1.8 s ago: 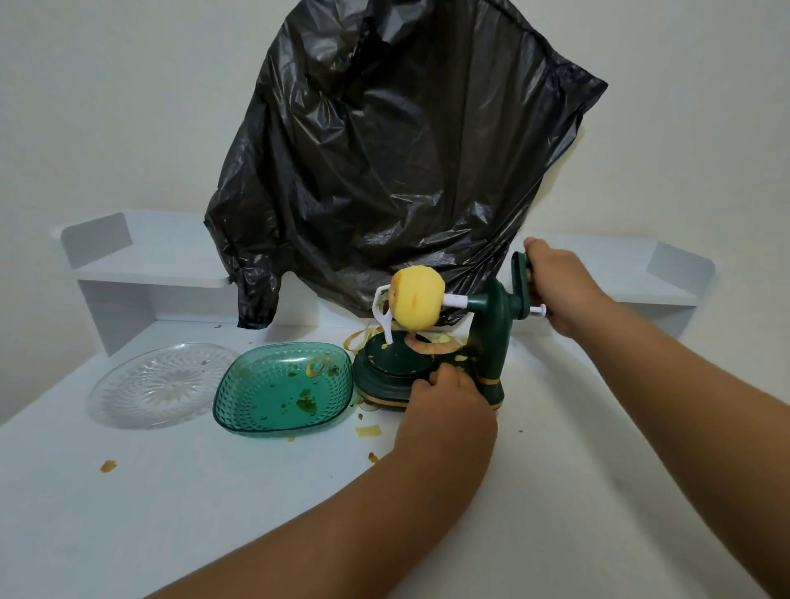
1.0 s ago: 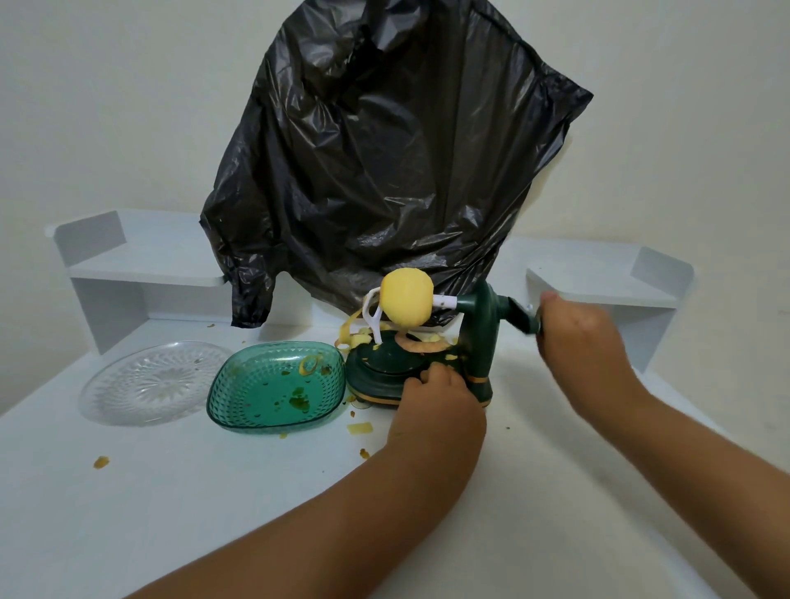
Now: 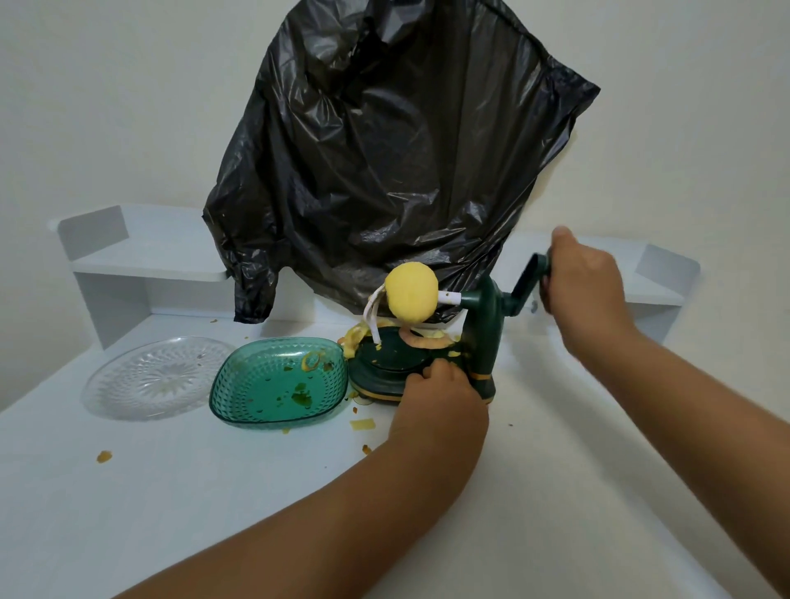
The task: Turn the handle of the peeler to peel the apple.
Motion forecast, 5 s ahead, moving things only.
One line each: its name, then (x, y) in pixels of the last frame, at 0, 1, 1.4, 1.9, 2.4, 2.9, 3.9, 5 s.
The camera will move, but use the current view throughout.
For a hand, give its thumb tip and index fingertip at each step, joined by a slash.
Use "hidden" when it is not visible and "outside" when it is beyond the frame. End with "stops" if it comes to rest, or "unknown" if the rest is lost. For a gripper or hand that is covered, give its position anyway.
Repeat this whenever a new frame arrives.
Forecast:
right hand: (563, 226)/(553, 278) (503, 328)/(501, 351) (535, 210)/(519, 252) (552, 270)/(547, 317) (526, 342)/(540, 364) (525, 373)/(525, 364) (549, 313)/(552, 324) (514, 303)/(503, 300)

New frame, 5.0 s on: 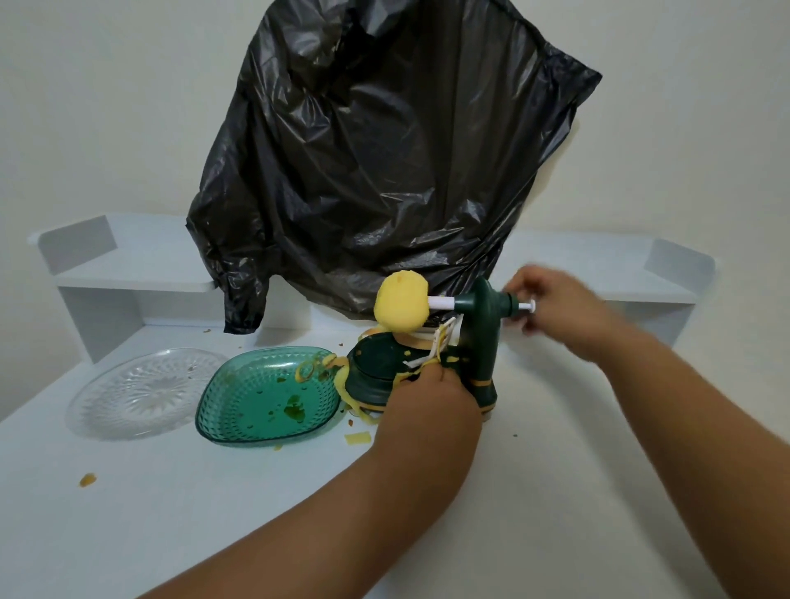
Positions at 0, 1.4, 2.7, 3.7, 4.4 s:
left hand: (451, 398)/(453, 372) (455, 397)/(457, 375) (454, 393)/(456, 375) (446, 408)/(448, 390) (449, 394)/(454, 374)
right hand: (515, 307)/(504, 303) (520, 361)/(534, 368) (534, 334)/(545, 332) (515, 351)/(512, 341) (547, 259)/(541, 258)

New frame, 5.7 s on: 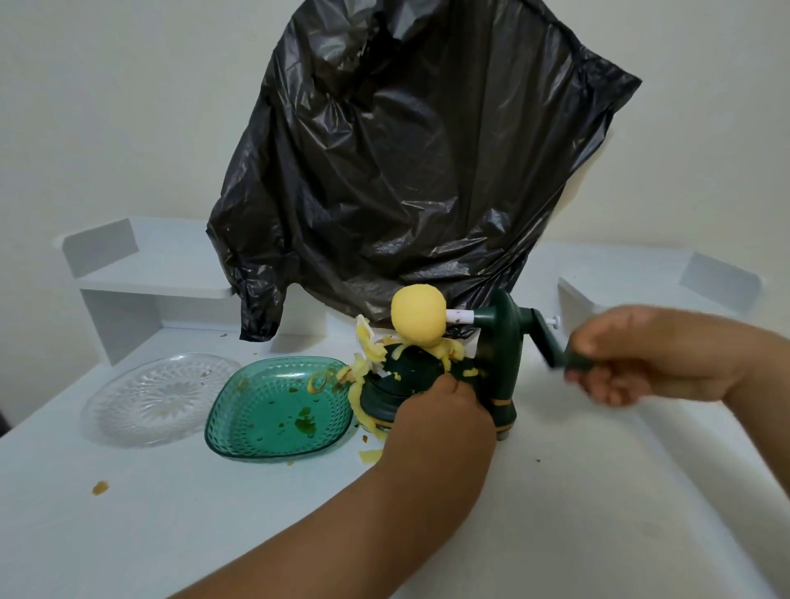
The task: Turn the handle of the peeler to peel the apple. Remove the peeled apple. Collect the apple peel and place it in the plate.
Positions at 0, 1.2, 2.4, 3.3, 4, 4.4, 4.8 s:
dark green crank apple peeler: (462, 367) (469, 373) (472, 370) (465, 376) (488, 375) stops
yellow apple: (418, 314) (422, 308) (420, 310) (291, 396) (266, 402) stops
bunch of apple peel strips: (358, 398) (358, 398) (358, 398) (358, 398) (358, 398) (388, 399) (410, 437)
left hand: (469, 434)/(469, 413) (435, 309)/(444, 266) (449, 329)/(437, 278) (319, 386)/(288, 366) (353, 404)/(360, 365) (405, 469)/(429, 409) (403, 470)/(436, 454)
right hand: (566, 356)/(567, 379) (477, 332)/(534, 299) (507, 330)/(546, 298) (499, 360)/(546, 301) (527, 369)/(601, 323) (461, 427)/(456, 394) (435, 446)/(429, 440)

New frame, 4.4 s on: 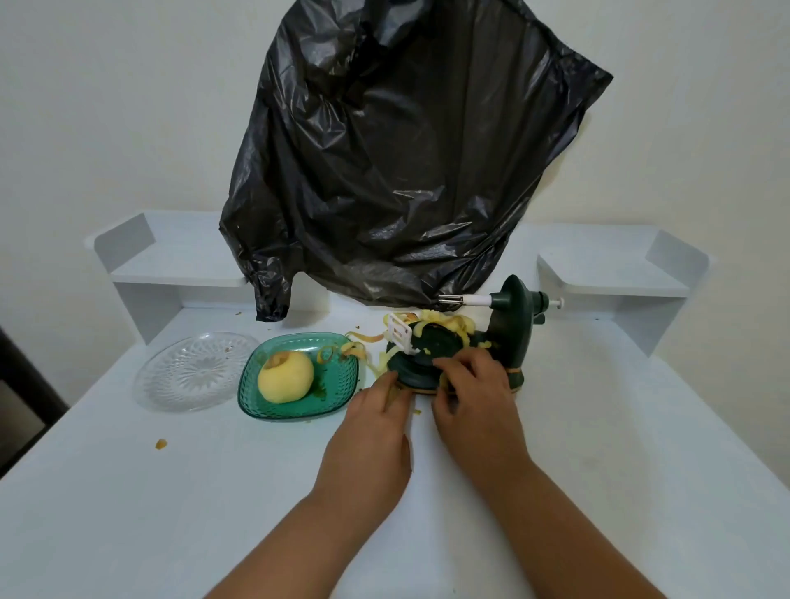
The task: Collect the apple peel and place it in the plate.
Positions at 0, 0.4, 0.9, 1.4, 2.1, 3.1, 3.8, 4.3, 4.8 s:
dark green crank apple peeler: (473, 346) (471, 350) (471, 350) (472, 347) (472, 346) (474, 343) (474, 342) (491, 341) (492, 349)
bunch of apple peel strips: (385, 368) (403, 403) (413, 421) (410, 414) (391, 420) (391, 420) (391, 420) (391, 420) (402, 428)
left hand: (398, 424)/(417, 377) (396, 425)/(423, 412) (404, 425)/(422, 408) (413, 423)/(409, 380) (376, 288)/(396, 277) (419, 303)/(424, 303) (425, 314)/(426, 325) (394, 336)/(397, 343) (383, 447)/(397, 420)
right hand: (445, 390)/(441, 364) (422, 406)/(418, 402) (455, 395)/(435, 389) (436, 408)/(443, 389) (449, 410)/(461, 374) (453, 404)/(458, 371) (434, 395)/(458, 372) (453, 388)/(473, 367) (400, 436)/(408, 414)

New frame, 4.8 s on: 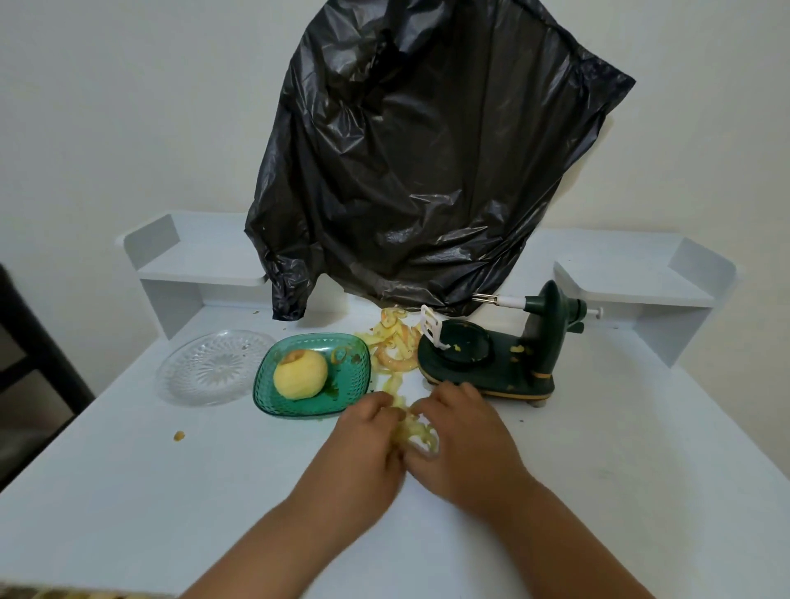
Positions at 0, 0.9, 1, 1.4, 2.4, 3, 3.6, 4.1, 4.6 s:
dark green crank apple peeler: (505, 354) (503, 354) (507, 354) (525, 348) stops
bunch of apple peel strips: (412, 431) (388, 417) (388, 414) (399, 435) (377, 412) (365, 404) (353, 399) (351, 410) (384, 413)
left hand: (392, 449)/(407, 422) (385, 428)/(394, 418) (379, 426)/(391, 414) (400, 448)/(405, 412) (373, 418)/(394, 412) (400, 395)/(385, 405) (386, 393)/(385, 381) (373, 384)/(370, 370) (390, 371)/(410, 373)
right hand: (410, 438)/(418, 416) (419, 410)/(400, 376) (425, 407)/(409, 372) (419, 419)/(396, 410) (411, 423)/(380, 393) (411, 396)/(407, 392) (432, 376)/(413, 359) (389, 388)/(387, 385) (416, 383)/(391, 362)

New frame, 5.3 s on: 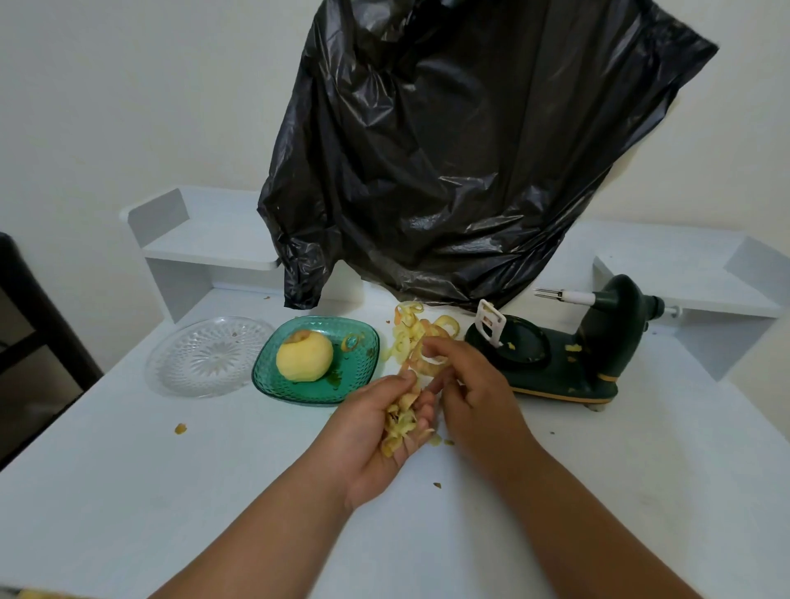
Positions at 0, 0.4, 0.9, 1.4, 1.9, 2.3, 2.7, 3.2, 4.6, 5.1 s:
left hand: (420, 375)/(435, 383) (423, 404)/(427, 394) (401, 362)/(445, 379) (420, 406)/(431, 397) (409, 408)/(415, 403) (418, 366)/(451, 375) (415, 407)/(423, 387) (410, 415)/(411, 404) (397, 355)/(442, 368) (406, 406)/(409, 402)
right hand: (451, 379)/(420, 345) (429, 396)/(403, 381) (424, 378)/(417, 361) (446, 380)/(415, 349) (447, 357)/(442, 350) (434, 385)/(420, 363) (443, 406)/(404, 364) (433, 389)/(405, 378) (400, 398)/(401, 384) (427, 410)/(394, 377)

